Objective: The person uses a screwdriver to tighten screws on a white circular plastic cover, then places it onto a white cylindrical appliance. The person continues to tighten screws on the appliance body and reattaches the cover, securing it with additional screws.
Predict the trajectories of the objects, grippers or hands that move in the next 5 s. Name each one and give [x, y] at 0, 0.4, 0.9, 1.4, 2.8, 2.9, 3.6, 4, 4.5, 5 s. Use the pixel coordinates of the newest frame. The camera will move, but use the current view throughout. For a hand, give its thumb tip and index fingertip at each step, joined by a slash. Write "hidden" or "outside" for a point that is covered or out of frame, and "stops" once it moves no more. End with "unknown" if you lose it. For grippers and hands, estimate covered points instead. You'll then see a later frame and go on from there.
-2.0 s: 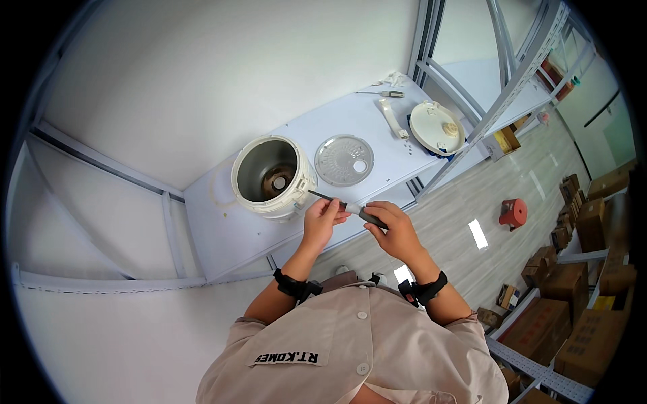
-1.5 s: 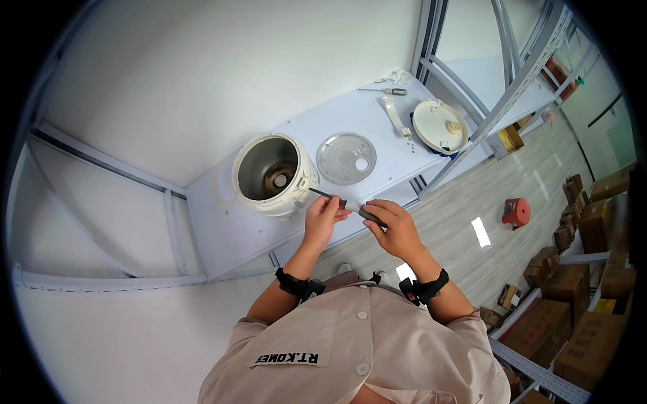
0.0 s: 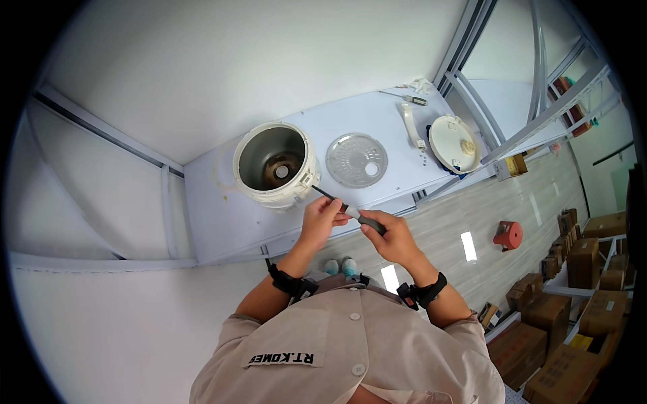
left hand: [337, 199]/[341, 205] [338, 197]/[342, 203] [336, 197]/[340, 205] [335, 198]/[338, 206] [310, 191]/[305, 162] [310, 191]/[305, 162] [309, 191]/[305, 161] [309, 193]/[305, 160] [310, 195]/[305, 162] [310, 188]/[304, 160]
right hand: [362, 228]/[361, 213] [362, 226]/[360, 211] [361, 226]/[358, 212] [358, 227]/[357, 214] [359, 230]/[353, 214] [360, 228]/[354, 214] [369, 217]/[355, 220] [360, 223]/[350, 233] [361, 230]/[363, 214] [366, 225]/[366, 222]

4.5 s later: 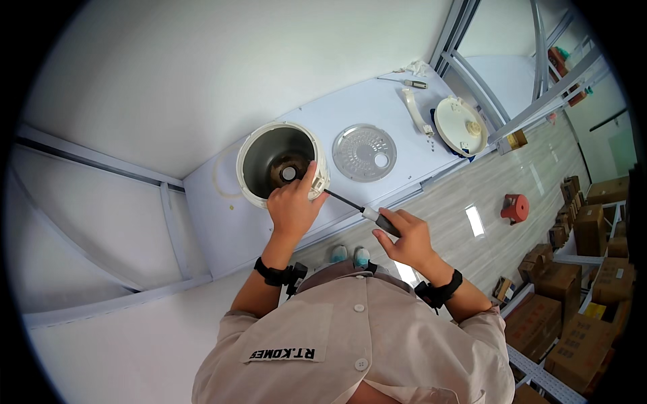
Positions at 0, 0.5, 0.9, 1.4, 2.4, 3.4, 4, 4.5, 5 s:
left hand: [323, 196]/[314, 163] [322, 190]/[313, 161] [346, 207]/[344, 219] [346, 195]/[353, 205] [357, 199]/[361, 206] [360, 206]/[364, 207] [365, 209]/[368, 209] [367, 213]/[371, 204] [372, 215]/[375, 205]
right hand: [380, 227]/[380, 211] [384, 221]/[383, 217] [386, 225]/[388, 213] [395, 215]/[388, 211] [392, 222]/[389, 218] [385, 228]/[391, 209] [386, 227]/[391, 210] [398, 220]/[391, 220] [394, 218]/[385, 223]

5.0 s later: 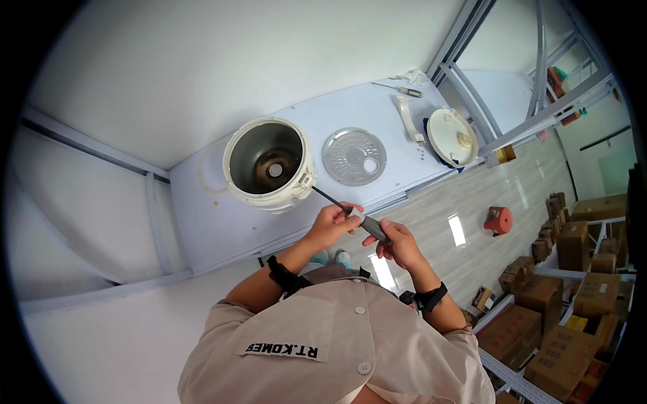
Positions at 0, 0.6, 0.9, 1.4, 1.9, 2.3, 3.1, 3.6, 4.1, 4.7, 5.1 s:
gray-handled screwdriver with black shaft: [355, 214] [356, 215] [356, 212] [355, 214] [357, 214] [358, 212] [372, 207] [357, 182] [328, 163] [356, 178] [378, 186]
small white plastic latch cover: [305, 181] [305, 181] [305, 181] [305, 181] [305, 181] [305, 181] [305, 181] [305, 181] [307, 185] [326, 196] [352, 199]
left hand: [357, 220]/[361, 210] [352, 217]/[352, 209] [352, 218]/[353, 208] [332, 198]/[341, 196] [310, 186]/[325, 182] [310, 187]/[322, 178] [314, 186]/[321, 182] [313, 186]/[325, 189] [315, 185]/[320, 197] [331, 194]/[329, 195] [351, 205]/[352, 200]
right hand: [379, 224]/[370, 228] [373, 225]/[367, 228] [369, 232]/[374, 217] [378, 223]/[369, 220] [376, 227]/[372, 220] [378, 228]/[376, 218] [391, 223]/[389, 209] [343, 207]/[350, 201] [317, 184]/[323, 175] [340, 202]/[346, 194] [360, 206]/[366, 196]

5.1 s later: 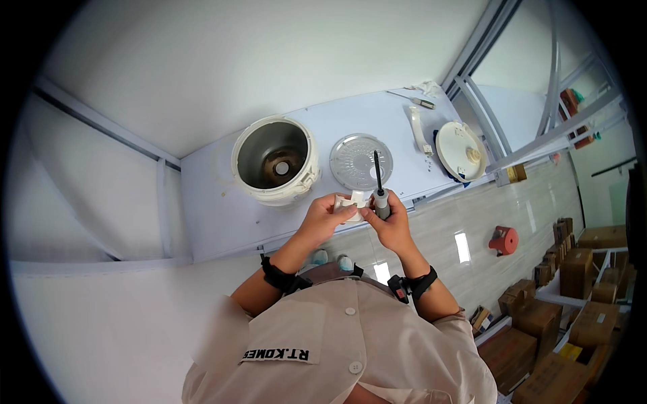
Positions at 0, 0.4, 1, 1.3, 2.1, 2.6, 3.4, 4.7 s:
gray-handled screwdriver with black shaft: [380, 192] [381, 196] [375, 203] [376, 195] [344, 185] [353, 178] [352, 172] [338, 161]
small white plastic latch cover: [352, 202] [353, 209] [355, 213] [351, 213] [326, 202] [333, 201] [331, 199] [313, 183]
left hand: [352, 209]/[354, 204] [355, 217]/[352, 211] [360, 224]/[358, 218] [354, 223]/[354, 213] [327, 220]/[326, 200] [331, 220]/[331, 200] [324, 217]/[329, 197] [318, 191]/[306, 168]
right hand: [360, 210]/[368, 201] [368, 214]/[375, 208] [365, 220]/[372, 212] [360, 216]/[368, 206] [331, 207]/[337, 199] [337, 206]/[340, 198] [336, 190]/[337, 190] [322, 177]/[326, 180]

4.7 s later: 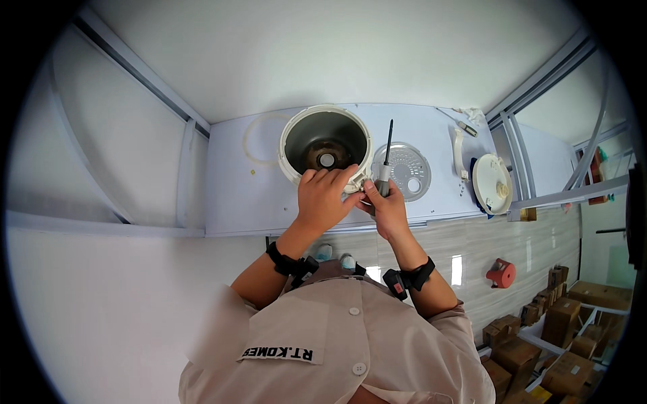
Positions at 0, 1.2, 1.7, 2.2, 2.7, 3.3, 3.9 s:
gray-handled screwdriver with black shaft: [385, 167] [378, 162] [380, 167] [390, 168] [380, 166] [398, 213] [385, 220]
left hand: [361, 193]/[355, 167] [357, 188]/[353, 168] [354, 187]/[352, 167] [353, 190]/[351, 168] [347, 193]/[350, 168] [350, 189]/[350, 166] [348, 186]/[348, 166]
right hand: [367, 180]/[368, 183] [363, 178]/[363, 179] [364, 183]/[364, 182] [371, 190]/[371, 179] [367, 191]/[369, 181] [398, 233]/[403, 223] [388, 236]/[392, 224]

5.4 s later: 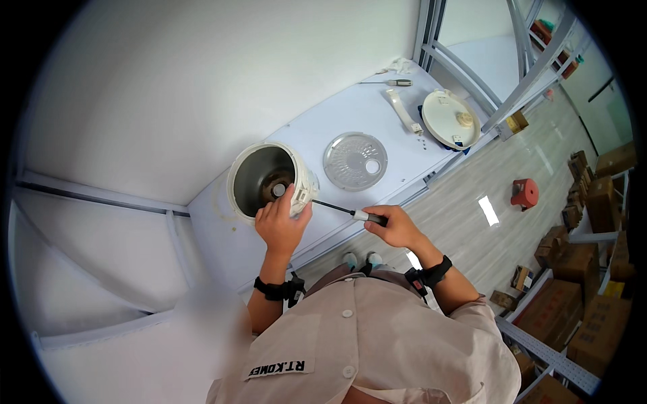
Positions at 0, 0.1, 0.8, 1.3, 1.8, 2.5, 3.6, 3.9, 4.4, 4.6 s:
gray-handled screwdriver with black shaft: [355, 213] [355, 211] [355, 211] [359, 208] [359, 213] [361, 210] stops
right hand: [364, 226]/[362, 214] [366, 224]/[363, 211] [372, 223]/[370, 210] [389, 218]/[389, 196] [387, 221]/[391, 203] [390, 222]/[401, 197] [396, 209]/[399, 200] [393, 214]/[398, 198] [392, 214]/[399, 193] [392, 214]/[399, 191]

